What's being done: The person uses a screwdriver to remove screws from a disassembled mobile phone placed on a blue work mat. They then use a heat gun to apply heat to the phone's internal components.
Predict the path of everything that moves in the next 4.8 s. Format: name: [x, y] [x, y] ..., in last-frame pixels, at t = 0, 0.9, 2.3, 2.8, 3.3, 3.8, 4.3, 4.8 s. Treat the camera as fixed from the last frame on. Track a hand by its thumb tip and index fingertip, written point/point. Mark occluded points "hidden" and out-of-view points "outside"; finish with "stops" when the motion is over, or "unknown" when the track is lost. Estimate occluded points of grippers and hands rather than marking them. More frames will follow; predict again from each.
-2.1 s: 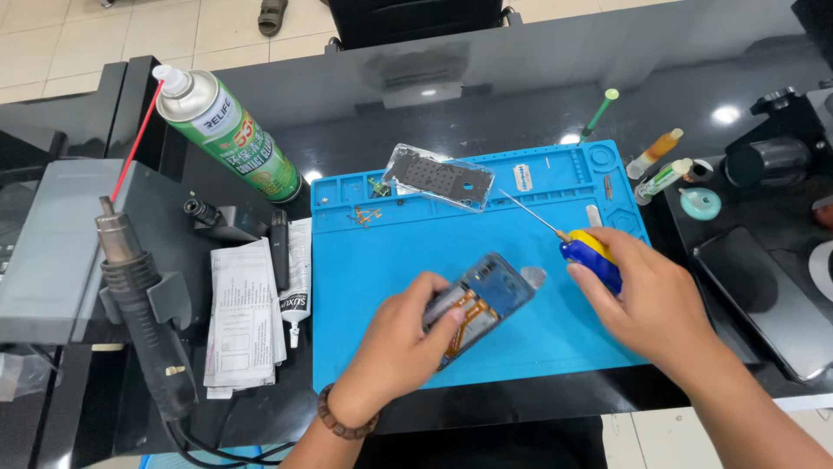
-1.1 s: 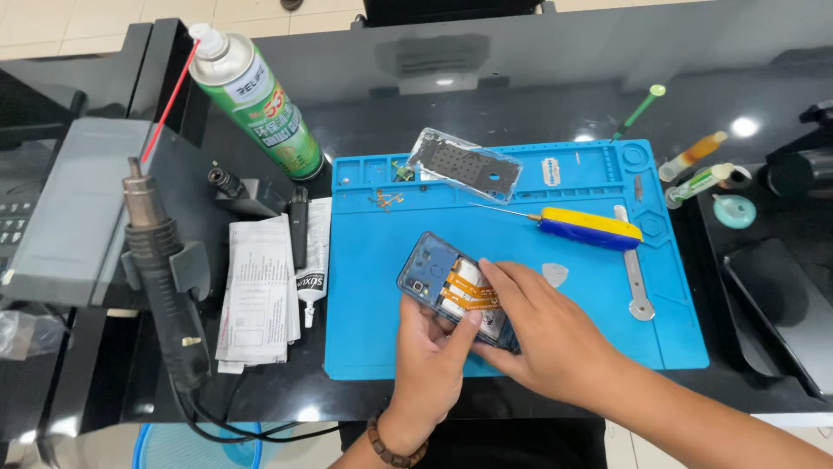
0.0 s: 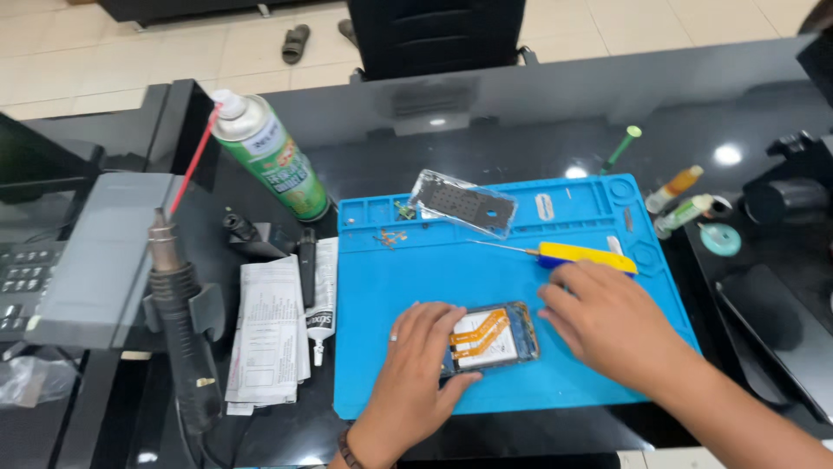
opened blue smartphone: [474, 339] [507, 333] stops
small green precision screwdriver: [620, 150] [620, 150] [606, 152] [547, 194] [551, 240] [574, 243] [545, 264] [500, 273]
left hand: [483, 373]/[466, 314] [494, 376]/[482, 319] [545, 389]/[541, 342] [683, 465]/[673, 416] [493, 322]/[483, 280] [499, 365]/[496, 291] [471, 277]/[484, 246] [457, 272]/[467, 263]
right hand: [542, 315]/[547, 294] [616, 222]/[605, 214] [588, 162]/[609, 171] [525, 207]/[538, 199] [538, 248]/[534, 242] [560, 251]/[580, 215] [530, 279]/[537, 240] [499, 286]/[492, 255]

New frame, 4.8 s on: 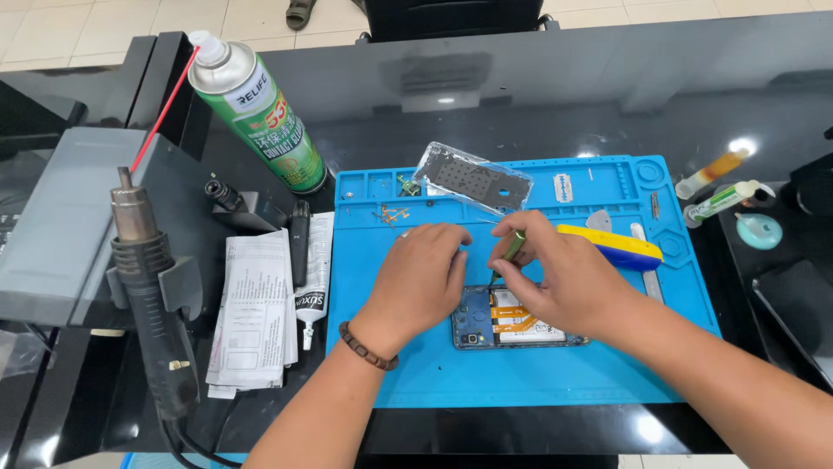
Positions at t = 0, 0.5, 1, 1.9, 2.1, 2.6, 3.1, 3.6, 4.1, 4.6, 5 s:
small green precision screwdriver: [508, 255] [510, 260] [504, 266] [493, 279] [495, 278] [499, 276] [503, 274] [506, 275] [520, 268] [540, 249] [539, 251]
left hand: [458, 253]/[469, 244] [462, 254]/[470, 248] [465, 254]/[472, 248] [499, 291]/[488, 283] [461, 274]/[480, 255] [457, 273]/[468, 269] [463, 282]/[478, 279] [486, 294]/[482, 290] [491, 290]/[486, 294] [488, 283]/[474, 294] [486, 289]/[479, 298]
right hand: [505, 269]/[499, 235] [501, 272]/[494, 250] [493, 275]/[493, 270] [507, 287]/[491, 275] [482, 279]/[500, 271] [490, 280]/[483, 255] [521, 288]/[496, 259] [489, 280]/[505, 262] [517, 282]/[508, 263] [536, 253]/[531, 226] [532, 257]/[525, 227]

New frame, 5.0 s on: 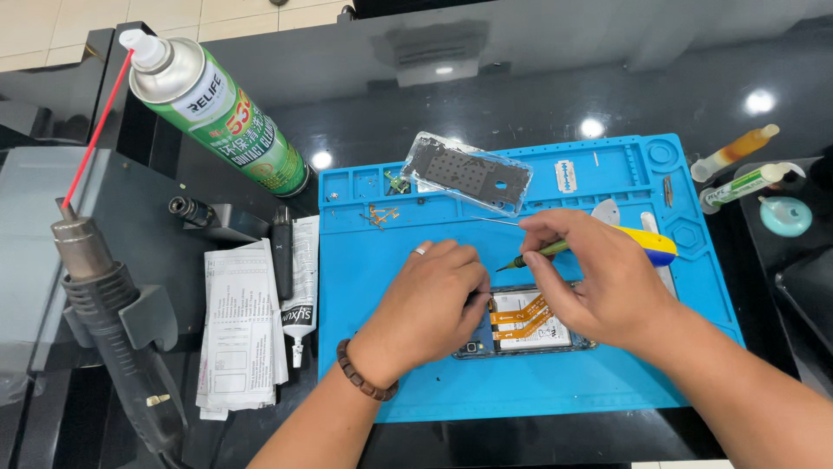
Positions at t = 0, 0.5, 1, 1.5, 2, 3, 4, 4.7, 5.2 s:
small green precision screwdriver: [541, 253] [540, 255] [546, 254] [547, 252] [544, 257] [552, 266] [554, 262] [545, 264] [519, 301]
left hand: [485, 293]/[478, 302] [482, 302]/[477, 300] [481, 290]/[478, 299] [484, 292]/[470, 302] [484, 297]/[476, 303] [483, 300]/[478, 288] [478, 295]/[473, 298] [471, 278]/[476, 277] [446, 254]/[444, 254]
right hand: [533, 260]/[525, 226] [535, 256]/[533, 219] [536, 255]/[534, 218] [536, 257]/[533, 216] [535, 262]/[530, 222] [539, 259]/[531, 236] [539, 258]/[530, 233] [531, 257]/[524, 234] [504, 296]/[495, 276]

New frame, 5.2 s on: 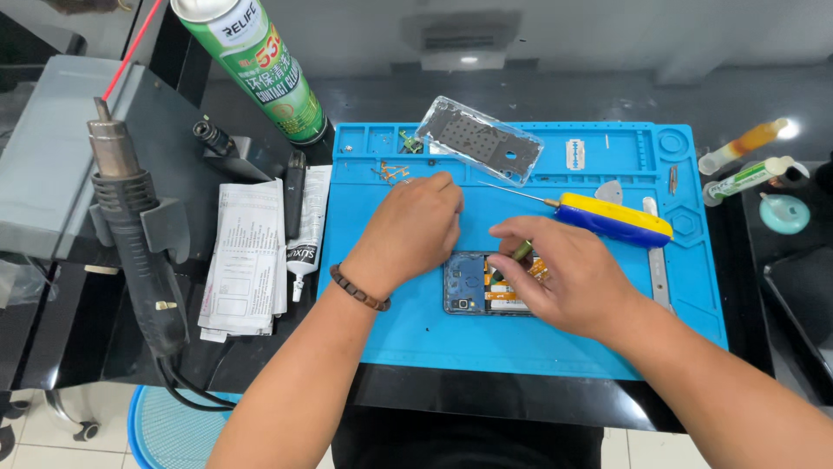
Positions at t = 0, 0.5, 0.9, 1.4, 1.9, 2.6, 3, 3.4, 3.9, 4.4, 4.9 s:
small green precision screwdriver: [515, 257] [492, 276] [486, 275] [479, 274] [485, 274] [493, 273] [496, 274] [497, 274] stops
left hand: [451, 213]/[449, 214] [448, 202]/[442, 217] [449, 212]/[441, 221] [489, 286]/[491, 289] [493, 293]/[483, 294] [497, 292]/[491, 288] [450, 262]/[480, 245] [465, 282]/[476, 284] [478, 286]/[465, 290] stops
right hand: [501, 252]/[496, 230] [473, 273]/[486, 271] [465, 289]/[502, 300] [481, 283]/[493, 273] [477, 274]/[473, 262] [499, 284]/[474, 258] [511, 280]/[481, 259] [495, 282]/[481, 257] [482, 276]/[495, 267] [499, 284]/[488, 269] [487, 283]/[499, 259]

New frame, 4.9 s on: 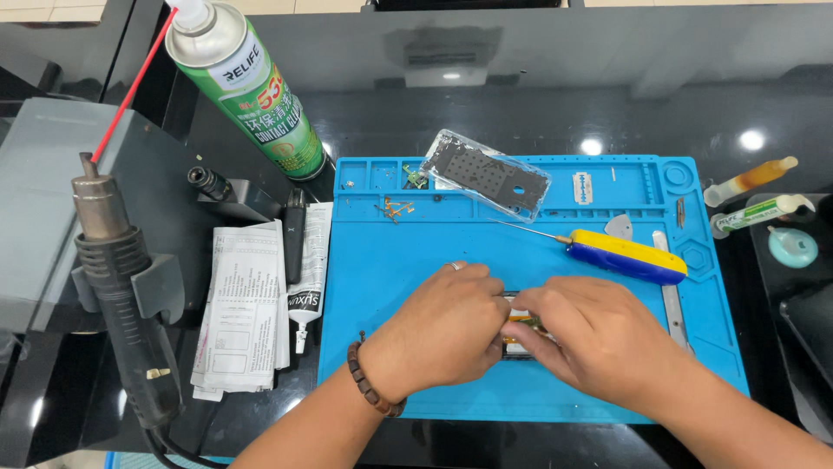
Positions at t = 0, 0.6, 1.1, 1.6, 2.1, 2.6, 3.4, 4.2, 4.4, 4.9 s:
small green precision screwdriver: [525, 327] [574, 298] [571, 275] [557, 288] [526, 297] [501, 299] [451, 303] [460, 302] [476, 301] [470, 301]
left hand: [497, 334]/[481, 335] [505, 343]/[492, 327] [448, 249]/[456, 247] [456, 247]/[469, 229] [455, 235]/[463, 222] [444, 296]/[454, 283] [457, 307]/[463, 316] [458, 314]/[452, 321] [459, 308]/[462, 316] [474, 312]/[446, 308]
right hand: [508, 332]/[521, 307] [575, 296]/[566, 288] [573, 273]/[572, 260] [551, 284]/[540, 271] [521, 290]/[509, 279] [499, 296]/[489, 286] [458, 306]/[461, 308] [446, 328]/[485, 301] [454, 315]/[515, 306] [458, 318]/[497, 296]

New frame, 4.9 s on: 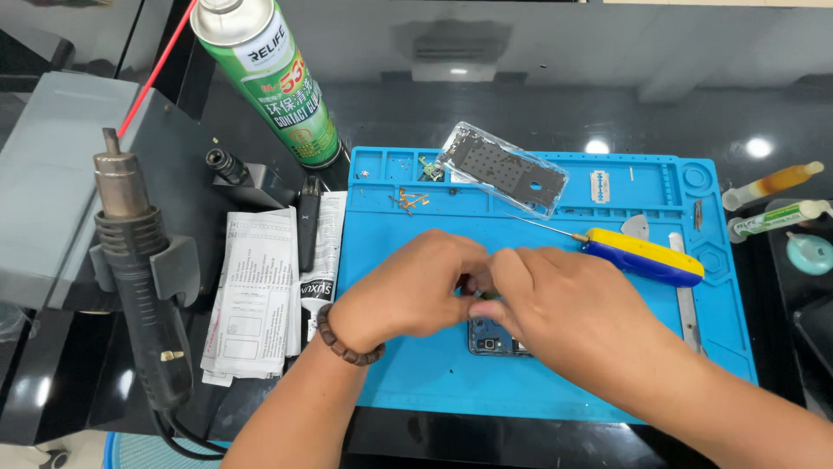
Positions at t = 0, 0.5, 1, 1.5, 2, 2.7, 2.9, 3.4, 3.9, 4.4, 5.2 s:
left hand: [493, 307]/[466, 301] [492, 309]/[462, 302] [458, 267]/[481, 238] [481, 304]/[468, 309] [489, 309]/[477, 314] [492, 318]/[471, 306] [475, 314]/[463, 309] [471, 303]/[457, 302] [456, 257]/[469, 263] [466, 280]/[463, 286] [463, 301]/[448, 310]
right hand: [476, 312]/[517, 292] [490, 307]/[502, 309] [491, 311]/[466, 276] [483, 297]/[509, 294] [469, 305]/[503, 295] [481, 307]/[487, 309] [483, 305]/[492, 310] [475, 320]/[470, 285] [466, 324]/[489, 293] [474, 308]/[478, 296] [498, 312]/[496, 298]

